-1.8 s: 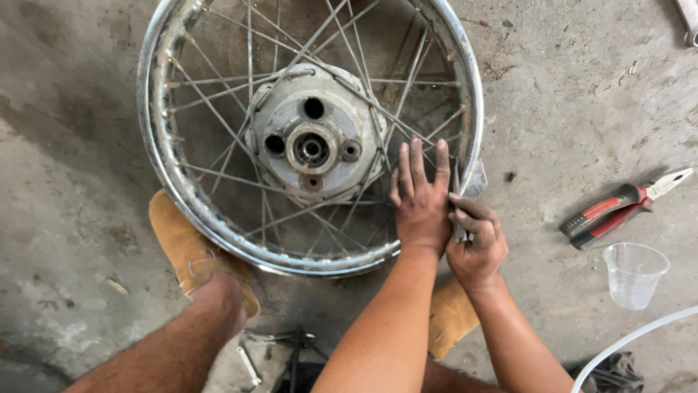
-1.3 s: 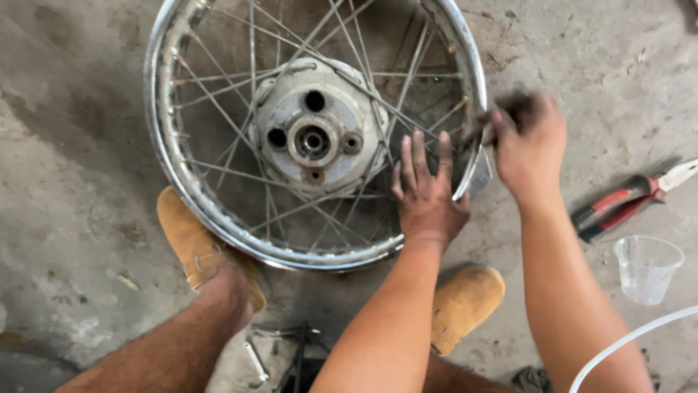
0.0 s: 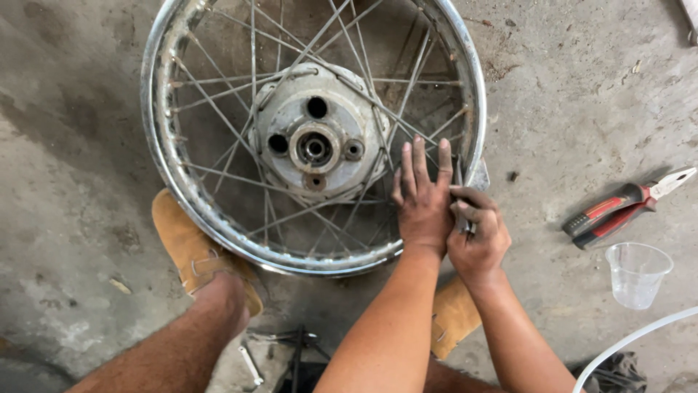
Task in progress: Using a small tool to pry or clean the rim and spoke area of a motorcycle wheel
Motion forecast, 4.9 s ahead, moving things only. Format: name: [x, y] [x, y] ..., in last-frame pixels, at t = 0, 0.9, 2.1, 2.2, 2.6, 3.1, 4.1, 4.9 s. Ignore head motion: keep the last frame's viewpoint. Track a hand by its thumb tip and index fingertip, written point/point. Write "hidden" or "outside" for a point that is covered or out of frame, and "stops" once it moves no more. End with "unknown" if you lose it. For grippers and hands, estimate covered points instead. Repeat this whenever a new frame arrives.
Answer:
small metal spoke wrench: [464, 200] [492, 184] [459, 199] [459, 197] [495, 127] [490, 184] [501, 142] [476, 189]
left hand: [453, 188]/[443, 144] [464, 202]/[447, 142] [442, 185]/[445, 143] [442, 185]/[444, 142] [460, 198]/[441, 138] [463, 202]/[444, 140] [461, 201]/[443, 141] [460, 193]/[448, 137]
right hand: [457, 196]/[457, 209] [489, 178]/[494, 186] [455, 201]/[455, 214] [455, 200]/[455, 212] [498, 125]/[505, 114] [492, 180]/[497, 192] [507, 140]/[515, 136] [468, 192]/[474, 203]

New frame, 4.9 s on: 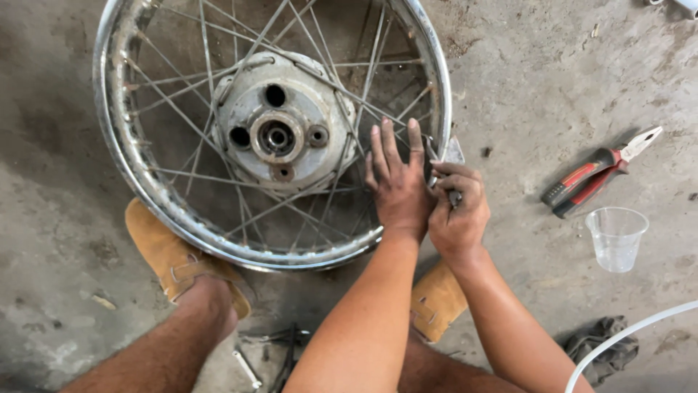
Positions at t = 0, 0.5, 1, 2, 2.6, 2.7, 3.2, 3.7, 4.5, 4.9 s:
small metal spoke wrench: [442, 172] [435, 173] [469, 86] [476, 120] [435, 177] [432, 176] [426, 174] [426, 173] [456, 115] [444, 167]
left hand: [433, 178]/[413, 124] [425, 170]/[410, 127] [436, 183]/[407, 124] [438, 185]/[410, 125] [427, 175]/[410, 123] [422, 174]/[408, 123] [421, 176]/[405, 125] [416, 168]/[405, 123] [438, 182]/[407, 122] [438, 182]/[407, 122]
right hand: [435, 177]/[441, 186] [438, 177]/[431, 187] [480, 74]/[481, 63] [484, 116]/[486, 110] [436, 179]/[431, 191] [431, 180]/[428, 193] [422, 180]/[426, 193] [423, 177]/[426, 190] [459, 107]/[465, 106] [444, 172]/[452, 185]

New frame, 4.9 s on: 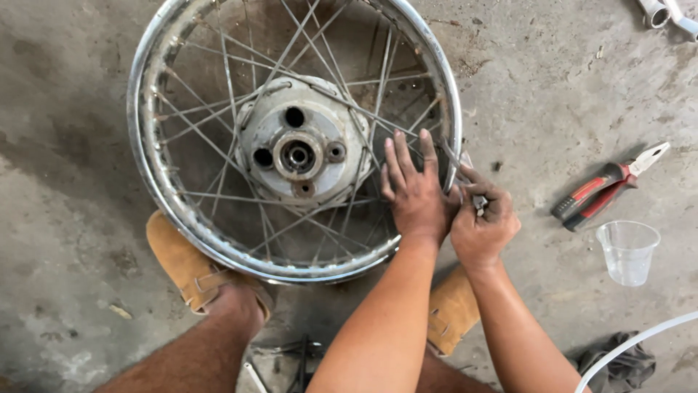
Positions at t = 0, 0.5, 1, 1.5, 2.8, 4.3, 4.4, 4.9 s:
spoked chrome motorcycle wheel: [296, 138] [300, 137] [307, 132] [307, 125] [300, 133] stops
small metal spoke wrench: [462, 176] [459, 185] [468, 193] [462, 208] [482, 148] [440, 201] [438, 200] [472, 138]
left hand: [454, 191]/[424, 134] [444, 180]/[432, 135] [457, 202]/[434, 141] [446, 211]/[432, 152] [447, 207]/[428, 148] [429, 199]/[424, 151] [425, 194]/[425, 152] [443, 204]/[422, 145]
right hand: [462, 180]/[470, 192] [468, 205]/[455, 199] [470, 203]/[465, 202] [461, 207]/[466, 209] [472, 146]/[490, 146] [446, 213]/[440, 222] [444, 218]/[435, 226] [473, 132]/[495, 116]

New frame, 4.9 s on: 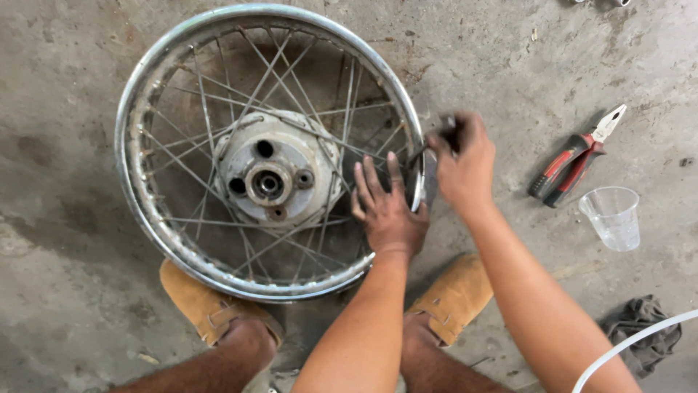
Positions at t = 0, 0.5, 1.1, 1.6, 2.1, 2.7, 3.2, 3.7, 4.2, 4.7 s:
small metal spoke wrench: [431, 142] [422, 200] [431, 160] [431, 193] [425, 206] [418, 197] [441, 177] [422, 203] [416, 206] [416, 206]
left hand: [422, 206]/[390, 155] [420, 204]/[394, 158] [423, 208]/[391, 156] [424, 207]/[393, 156] [424, 211]/[393, 157] [423, 196]/[395, 155] [426, 205]/[393, 154] [419, 203]/[396, 154] [401, 189]/[396, 154] [411, 196]/[394, 154]
right hand: [431, 136]/[447, 118] [424, 202]/[426, 214] [433, 158]/[441, 150] [433, 190]/[425, 194] [427, 209]/[425, 223] [422, 199]/[421, 209] [430, 178]/[437, 180] [419, 210]/[429, 220] [423, 221]/[413, 223] [421, 219]/[413, 222]

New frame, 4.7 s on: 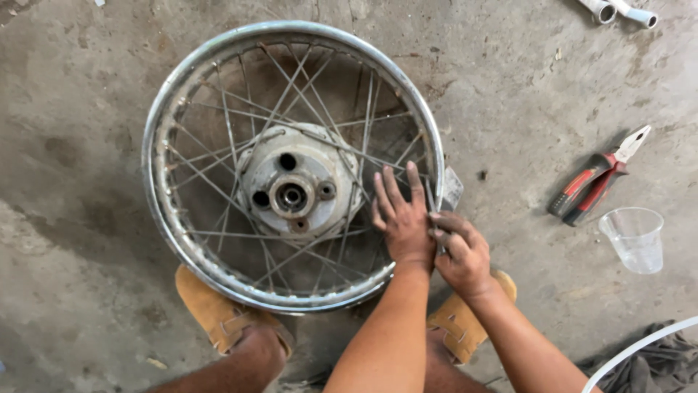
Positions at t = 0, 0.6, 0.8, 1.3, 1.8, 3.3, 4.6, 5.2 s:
spoked chrome motorcycle wheel: [292, 176] [291, 178] [288, 177] [310, 162] [307, 175] stops
small metal spoke wrench: [434, 217] [451, 165] [440, 136] [455, 217] [469, 193] [447, 235] stops
left hand: [427, 207]/[412, 165] [439, 218]/[406, 167] [439, 218]/[409, 168] [419, 259]/[411, 225] [380, 240]/[378, 231] [406, 217]/[404, 211] [409, 217]/[409, 212] [432, 199]/[413, 222]
right hand: [439, 230]/[431, 232] [456, 156]/[466, 159] [434, 132]/[445, 126] [460, 213]/[464, 212] [449, 194]/[465, 190] [425, 234]/[446, 236] [425, 235]/[435, 235] [427, 235]/[437, 233]

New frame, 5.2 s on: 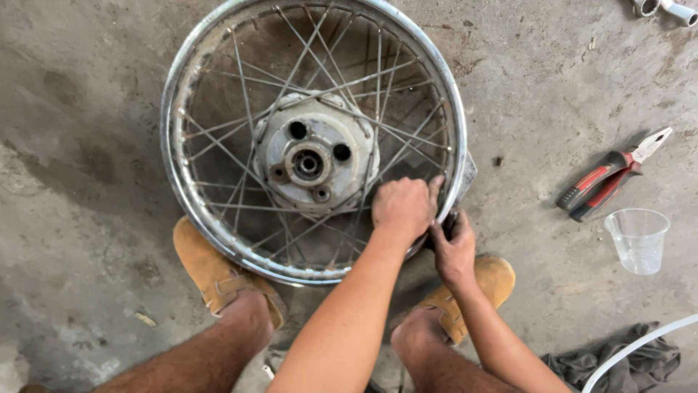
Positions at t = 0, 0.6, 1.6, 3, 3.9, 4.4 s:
small metal spoke wrench: [448, 225] [454, 234] [468, 204] [469, 201] [442, 235] [448, 216]
left hand: [439, 183]/[416, 205] [434, 171]/[414, 193] [425, 204]/[419, 207] [436, 165]/[429, 151] [435, 180]/[414, 166] [434, 182]/[413, 168]
right hand: [429, 220]/[439, 219] [462, 220]/[450, 228] [453, 200]/[457, 202] [463, 189]/[455, 201] [424, 233]/[429, 227] [445, 208]/[433, 195]

